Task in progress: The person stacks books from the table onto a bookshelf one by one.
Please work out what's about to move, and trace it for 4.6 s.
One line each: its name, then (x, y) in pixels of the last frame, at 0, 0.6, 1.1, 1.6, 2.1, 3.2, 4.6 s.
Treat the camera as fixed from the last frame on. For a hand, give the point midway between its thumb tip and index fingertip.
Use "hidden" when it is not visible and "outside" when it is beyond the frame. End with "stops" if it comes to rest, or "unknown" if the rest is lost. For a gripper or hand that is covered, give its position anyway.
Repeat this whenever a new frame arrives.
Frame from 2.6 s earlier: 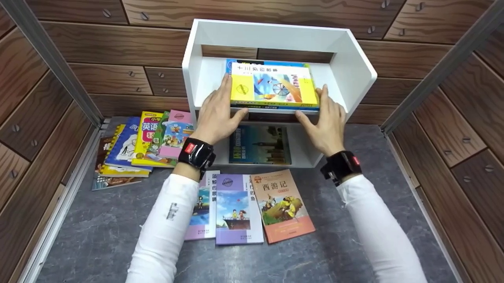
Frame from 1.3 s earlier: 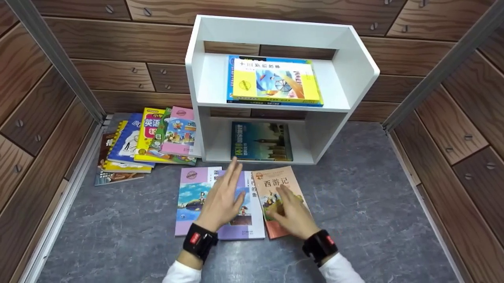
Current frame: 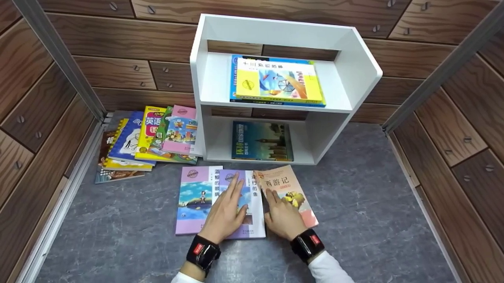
orange book with Chinese title: (286, 198) (291, 193) (282, 185) (273, 193) (270, 190) (265, 183) (263, 156)
left hand: (252, 195) (252, 193) (254, 185) (253, 176) (256, 182) (244, 179) (251, 162)
right hand: (276, 202) (290, 202) (292, 202) (275, 212) (273, 213) (302, 193) (290, 169)

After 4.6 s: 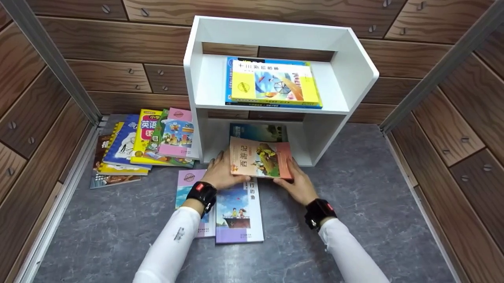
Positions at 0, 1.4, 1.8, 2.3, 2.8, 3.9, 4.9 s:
orange book with Chinese title: (261, 158) (258, 147) (260, 144) (259, 141) (258, 140) (258, 141) (262, 144)
left hand: (248, 165) (248, 163) (243, 159) (241, 163) (240, 163) (238, 167) (239, 181)
right hand: (287, 170) (287, 165) (288, 163) (291, 162) (295, 161) (295, 161) (285, 191)

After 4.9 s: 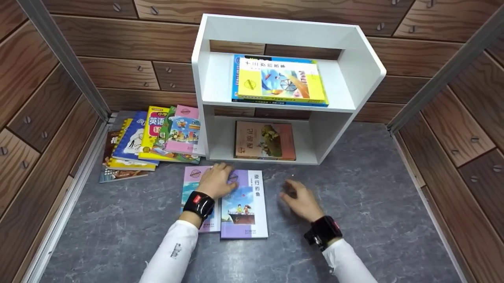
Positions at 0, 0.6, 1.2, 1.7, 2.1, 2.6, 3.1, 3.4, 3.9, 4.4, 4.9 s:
purple book with two children on a boat: (243, 204) (244, 204) (247, 209) (249, 204) (260, 191) (276, 172) (278, 161) (282, 155) (289, 136) (287, 106) (280, 91)
left hand: (244, 179) (252, 182) (253, 179) (253, 177) (255, 168) (252, 158) (248, 155) (251, 153) (261, 147) (260, 119) (260, 103)
right hand: (290, 189) (267, 224) (273, 228) (283, 217) (305, 195) (297, 197) (317, 178) (321, 170) (323, 153) (328, 122) (310, 104)

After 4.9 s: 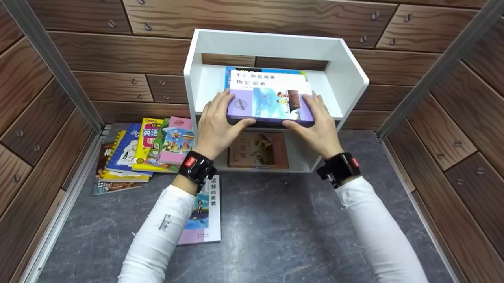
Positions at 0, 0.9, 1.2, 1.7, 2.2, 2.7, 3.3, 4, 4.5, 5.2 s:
purple book with two children on a boat: (270, 101) (269, 90) (269, 88) stops
left hand: (251, 112) (249, 103) (246, 101) (246, 100) (246, 100) (246, 100) (236, 111) (203, 168) (199, 201) (198, 206)
right hand: (300, 113) (299, 102) (299, 101) (300, 100) (302, 101) (301, 100) (317, 111) (314, 149) (297, 201) (286, 215)

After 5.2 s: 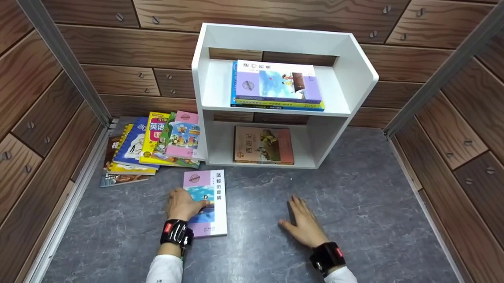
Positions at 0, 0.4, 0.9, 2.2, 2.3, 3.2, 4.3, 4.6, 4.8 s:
pink book with blue whale cover: (205, 202) (206, 202) (213, 199) (259, 189) (259, 189) (262, 203) (268, 189) (266, 190) (262, 192)
left hand: (203, 200) (205, 198) (215, 194) (257, 184) (256, 184) (249, 193) (247, 189) (242, 187) (242, 190)
right hand: (291, 210) (290, 213) (285, 211) (283, 205) (285, 205) (296, 202) (308, 192) (297, 197) (290, 203)

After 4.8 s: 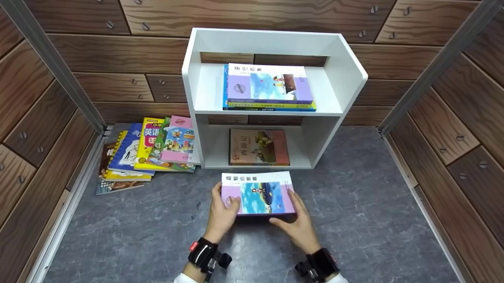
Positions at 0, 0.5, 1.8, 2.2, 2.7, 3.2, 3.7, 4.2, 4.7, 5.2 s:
pink book with blue whale cover: (258, 194) (263, 189) (258, 158) (258, 154) (258, 151) stops
left hand: (238, 193) (248, 194) (248, 166) (245, 164) (242, 163) (239, 165) stops
right hand: (286, 204) (290, 199) (285, 166) (284, 163) (288, 162) stops

